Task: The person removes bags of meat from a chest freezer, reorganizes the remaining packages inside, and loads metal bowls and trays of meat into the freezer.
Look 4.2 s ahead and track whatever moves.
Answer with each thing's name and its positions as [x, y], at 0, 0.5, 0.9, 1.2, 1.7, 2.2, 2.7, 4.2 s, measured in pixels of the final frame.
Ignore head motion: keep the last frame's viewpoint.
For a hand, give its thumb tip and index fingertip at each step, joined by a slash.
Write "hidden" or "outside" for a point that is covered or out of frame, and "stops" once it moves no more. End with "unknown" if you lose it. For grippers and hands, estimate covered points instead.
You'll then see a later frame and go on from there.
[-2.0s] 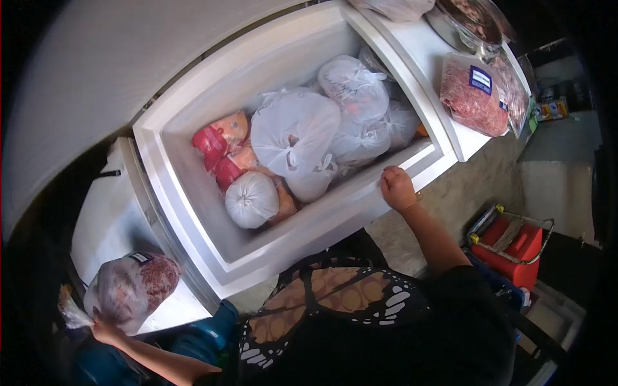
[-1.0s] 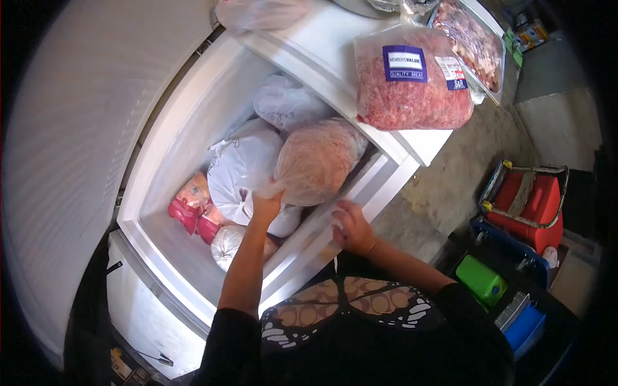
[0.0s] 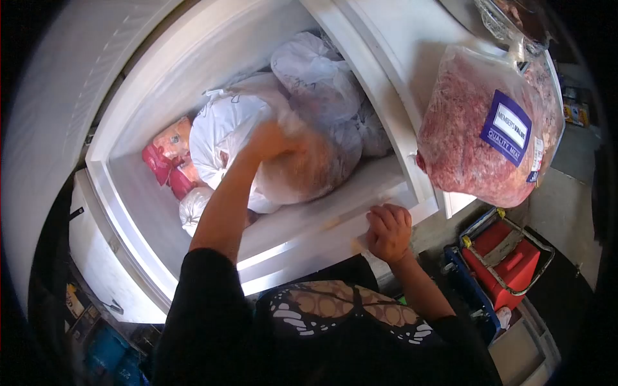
clear knotted bag of meat: [297, 166] [284, 173] [286, 173] [297, 181] [267, 197] stops
ground meat pack with purple label: [483, 130] [483, 130] [483, 130] [483, 130] [475, 140] [278, 141] [297, 156] [346, 135]
left hand: [295, 145]/[282, 126] [268, 164]/[260, 139] [271, 174]/[258, 154] [315, 150]/[303, 114] [479, 107]/[441, 86] [207, 135]/[224, 122] [249, 130]/[259, 130] [314, 181]/[319, 159]
right hand: [375, 226]/[373, 215] [375, 225]/[374, 214] [370, 230]/[372, 220] [447, 237]/[457, 232] [529, 182]/[510, 168] [319, 191]/[346, 140] [333, 164]/[339, 154] [358, 332]/[362, 327]

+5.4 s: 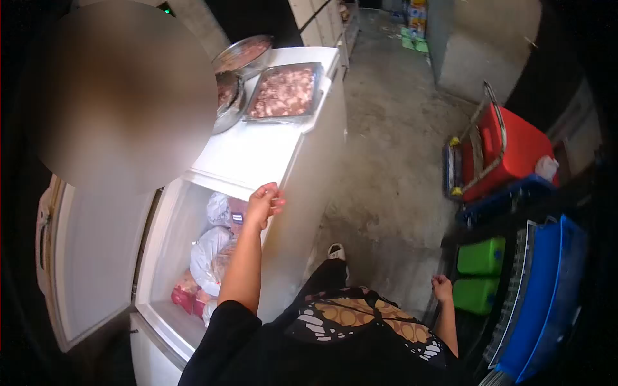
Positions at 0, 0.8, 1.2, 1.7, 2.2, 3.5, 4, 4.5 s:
white plastic bag with red print: [173, 144] [173, 144] [173, 144] [171, 145] [185, 147] [206, 209] stops
white chest freezer lid: [97, 251] [97, 251] [97, 251] [90, 190] [117, 217] hidden hidden hidden
left hand: [274, 188]/[275, 186] [291, 112]/[292, 120] [241, 187]/[239, 187] [165, 136]/[148, 137] [161, 145]/[158, 142] [182, 188]/[179, 187] [187, 191]/[180, 193] [184, 197]/[183, 193]
right hand: [433, 281]/[433, 279] [381, 110]/[378, 111] [264, 63]/[259, 63] [80, 129]/[75, 121] [114, 91]/[109, 84] unknown

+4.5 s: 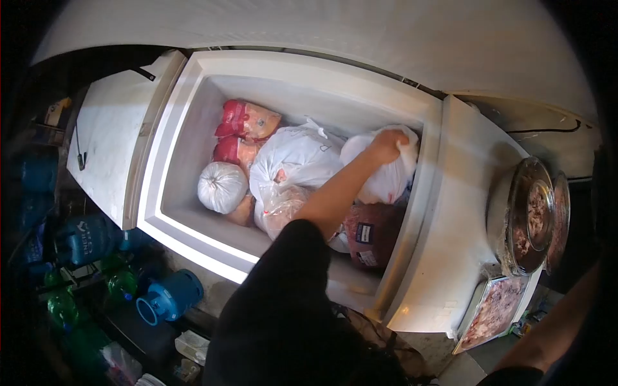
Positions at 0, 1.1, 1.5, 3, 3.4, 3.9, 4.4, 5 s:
white plastic bag with red print: [380, 164] [378, 147] stops
stacked steel bowls of meat: [524, 216] [524, 216] [525, 218] [234, 153] [231, 153] [240, 151] [251, 147] [251, 147]
rectangular steel tray of diced meat: [493, 311] [493, 311] [493, 311] [493, 311] [493, 311] [493, 311] [498, 321] [496, 329]
left hand: [397, 148]/[405, 146] [495, 215]/[485, 197] [512, 222]/[505, 207] [186, 158]/[190, 160] [190, 158]/[185, 164] [203, 173]/[195, 170] [444, 308]/[447, 297] [483, 331]/[474, 319]

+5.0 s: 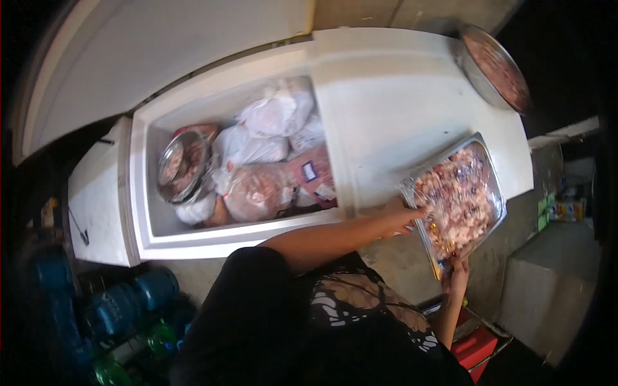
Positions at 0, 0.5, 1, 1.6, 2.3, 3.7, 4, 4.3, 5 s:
rectangular steel tray of diced meat: [456, 204] [346, 214] [234, 183] [291, 175] [278, 165] [290, 159] stops
white chest freezer lid: [154, 58] [154, 58] [154, 58] [154, 58] [154, 58] [154, 58] [154, 58] [160, 34] [209, 81]
left hand: [428, 211]/[420, 206] [295, 227]/[301, 221] [184, 196]/[190, 189] [238, 164]/[243, 165] [233, 164]/[231, 168] [205, 191]/[206, 188] [55, 148]/[36, 147] unknown
right hand: [454, 255]/[455, 245] [358, 280]/[357, 266] [240, 241]/[238, 227] [246, 219]/[245, 217] [285, 202]/[280, 182] [370, 265]/[370, 255] [393, 260]/[396, 249] [411, 238]/[410, 226] [436, 240]/[438, 232]

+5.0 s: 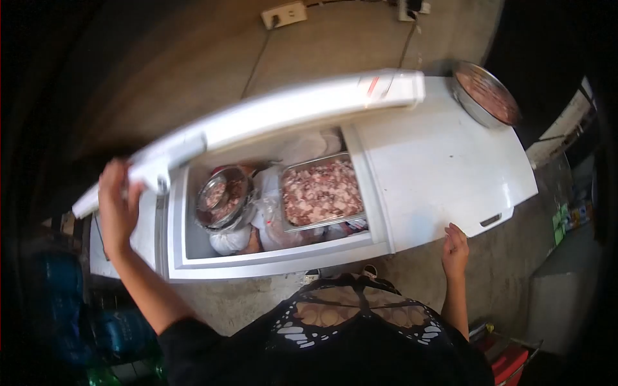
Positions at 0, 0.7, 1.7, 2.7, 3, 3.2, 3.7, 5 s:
white chest freezer lid: [256, 121] [251, 113] [234, 87] stops
left hand: [139, 182]/[128, 167] [120, 182]/[116, 169] [207, 147]/[206, 138] [390, 242]/[384, 241] [385, 254]/[378, 253] [353, 254]/[344, 251] [213, 231]/[205, 238] [195, 217]/[193, 207]
right hand: [449, 238]/[449, 230] [463, 241]/[464, 235] [434, 260]/[435, 252] [497, 142]/[494, 143] [478, 144]/[475, 146] [472, 141]/[469, 143] [372, 144]/[369, 144] [263, 182]/[273, 172]

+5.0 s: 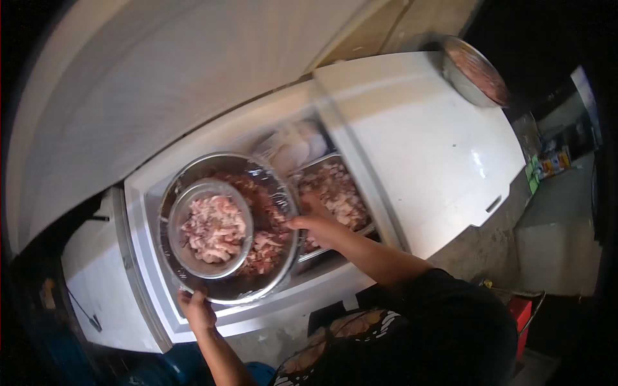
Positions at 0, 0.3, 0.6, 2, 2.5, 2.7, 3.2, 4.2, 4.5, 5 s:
stacked steel bowls of meat: [229, 229] [272, 225] [218, 255] [221, 230] stops
large steel bowl labeled orange chicken: [475, 72] [475, 72] [475, 72] [409, 330] [347, 380] outside [128, 349] [136, 309] [140, 305] [148, 300]
left hand: [202, 290]/[190, 273] [193, 299]/[187, 267] [165, 307]/[159, 295] [335, 323]/[333, 307] [280, 379]/[278, 368] [201, 384]/[201, 377] [114, 352]/[113, 343] [126, 313]/[125, 310] [127, 308]/[128, 307] [150, 340]/[147, 335]
right hand: [290, 221]/[294, 200] [384, 262]/[399, 236] [293, 299]/[313, 273] [462, 349]/[466, 332] outside/[429, 379] outside [152, 359]/[150, 348] [149, 314]/[152, 309] [152, 304]/[158, 301] [158, 297]/[161, 290]

